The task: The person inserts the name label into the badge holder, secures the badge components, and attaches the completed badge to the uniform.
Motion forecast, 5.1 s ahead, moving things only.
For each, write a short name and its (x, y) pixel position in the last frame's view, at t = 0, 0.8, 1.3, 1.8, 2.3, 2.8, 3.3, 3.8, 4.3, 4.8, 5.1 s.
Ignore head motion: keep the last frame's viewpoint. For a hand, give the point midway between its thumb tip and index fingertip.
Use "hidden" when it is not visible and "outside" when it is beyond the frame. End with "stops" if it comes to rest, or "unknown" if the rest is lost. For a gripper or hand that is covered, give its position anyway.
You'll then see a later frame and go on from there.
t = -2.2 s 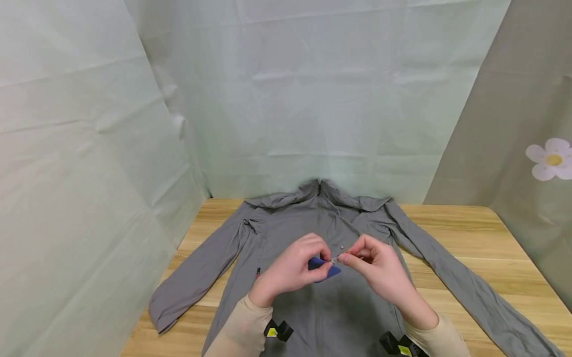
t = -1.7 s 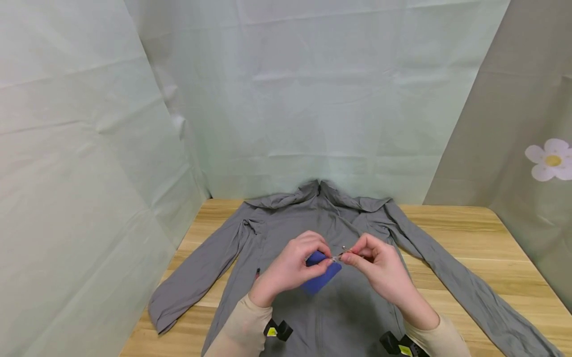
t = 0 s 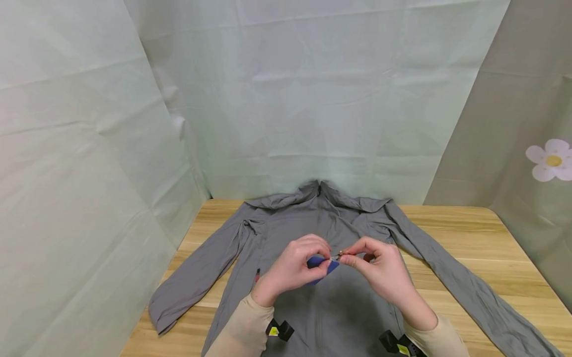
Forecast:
blue ID badge holder with metal clip and pin: (321, 269) (323, 271) (330, 268) (331, 266) (326, 268) (324, 269) (327, 262) (331, 265) (343, 262) (340, 263) (346, 267)
left hand: (320, 264) (321, 263) (326, 257) (329, 243) (328, 254) (319, 256) (314, 250) (316, 256) (321, 244) (326, 230) (326, 234)
right hand: (333, 258) (334, 253) (338, 246) (341, 241) (343, 239) (343, 236) (347, 226) (344, 230) (342, 231) (337, 229) (336, 230)

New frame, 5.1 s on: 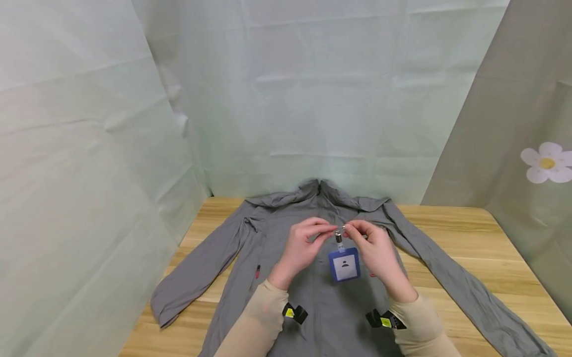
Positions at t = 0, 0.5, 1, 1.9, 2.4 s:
blue ID badge holder with metal clip and pin: (344, 264) (331, 268) (322, 267) (334, 258) (335, 259)
left hand: (326, 232) (319, 229) (312, 230) (322, 226) (320, 220)

